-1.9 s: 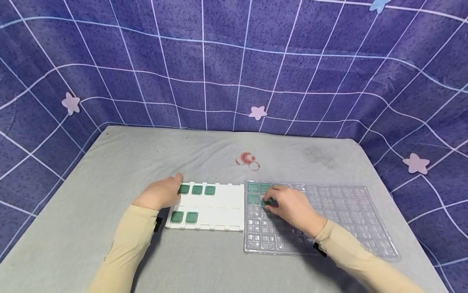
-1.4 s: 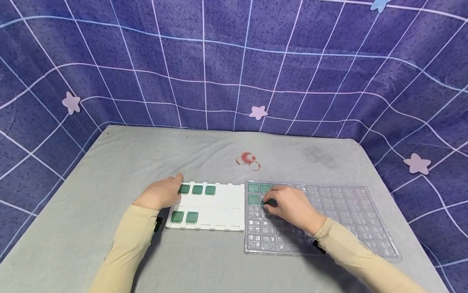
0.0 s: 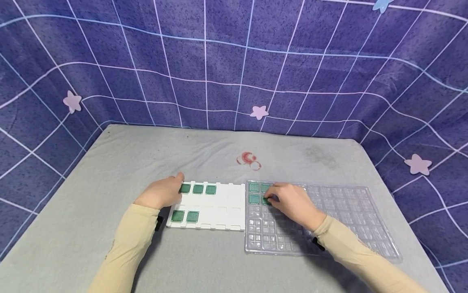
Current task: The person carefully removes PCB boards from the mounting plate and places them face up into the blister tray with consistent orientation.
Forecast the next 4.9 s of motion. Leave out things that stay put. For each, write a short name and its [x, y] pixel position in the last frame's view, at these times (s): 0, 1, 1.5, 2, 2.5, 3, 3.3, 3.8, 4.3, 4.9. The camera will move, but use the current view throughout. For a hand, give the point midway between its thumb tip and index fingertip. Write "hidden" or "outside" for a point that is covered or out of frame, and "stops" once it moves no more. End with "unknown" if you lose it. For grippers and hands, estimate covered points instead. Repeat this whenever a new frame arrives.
green square PCB board: [211, 190] [211, 190] [211, 190] [210, 190] [210, 190] [211, 190] [210, 191] [214, 191] [219, 191] [226, 196]
right hand: [262, 199] [247, 193] [220, 191] [205, 193] [204, 193] [205, 193] [206, 194] [209, 194] [213, 195] [221, 199]

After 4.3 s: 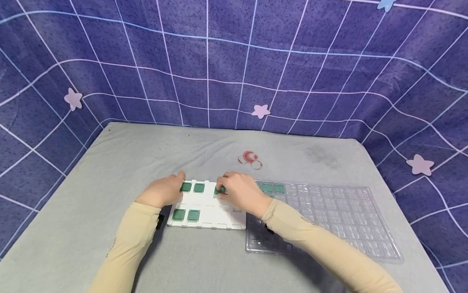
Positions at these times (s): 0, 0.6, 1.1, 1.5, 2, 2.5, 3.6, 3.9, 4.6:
green square PCB board: [220, 190] [228, 195] [238, 198] [247, 200] [264, 203] [282, 203] stops
right hand: [215, 194] [222, 198] [232, 201] [241, 204] [256, 205] [275, 206] [276, 202] stops

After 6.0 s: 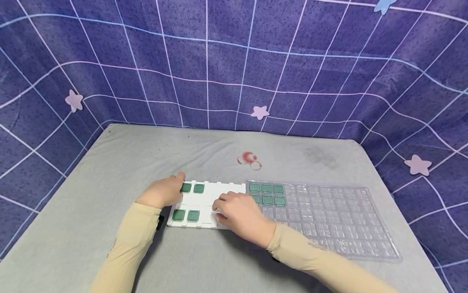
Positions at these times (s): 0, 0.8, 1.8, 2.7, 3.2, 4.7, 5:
green square PCB board: [193, 215] [192, 216] [191, 217] [195, 217] [204, 219] [256, 215] [256, 214]
right hand: [212, 212] [190, 219] [191, 217] [194, 219] [203, 221] [252, 216] [251, 217]

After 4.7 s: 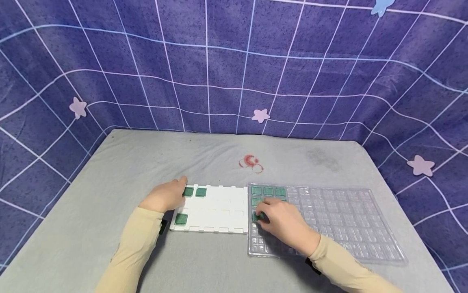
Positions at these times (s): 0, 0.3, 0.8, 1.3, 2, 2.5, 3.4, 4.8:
right hand: [254, 219] [253, 219] [253, 217] [253, 217] [247, 212] [232, 203] [197, 196] [197, 196]

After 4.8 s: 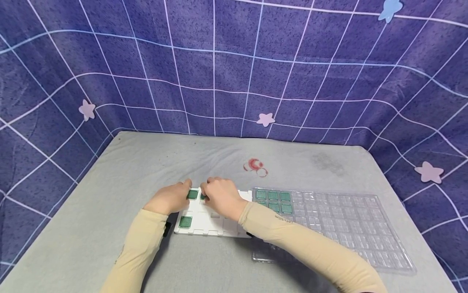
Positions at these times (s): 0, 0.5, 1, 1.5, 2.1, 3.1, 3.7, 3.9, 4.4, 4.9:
green square PCB board: [205, 195] [206, 197] [209, 200] [220, 207] [244, 215] [276, 223] stops
right hand: [201, 198] [203, 199] [207, 201] [218, 208] [240, 217] [271, 225] [271, 223] [271, 223] [272, 221] [268, 218]

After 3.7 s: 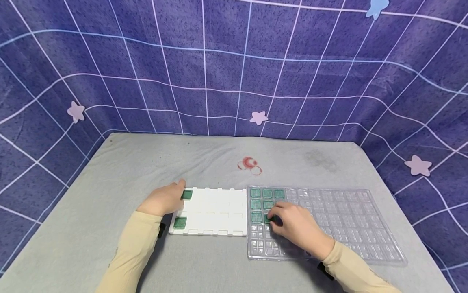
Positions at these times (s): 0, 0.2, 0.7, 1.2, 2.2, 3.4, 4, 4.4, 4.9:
left hand: [177, 193] [177, 192] [177, 193] [177, 193] [177, 201] stops
right hand: [266, 221] [266, 221] [266, 219] [262, 216] [229, 206] [182, 197] [180, 198] [180, 198] [184, 197]

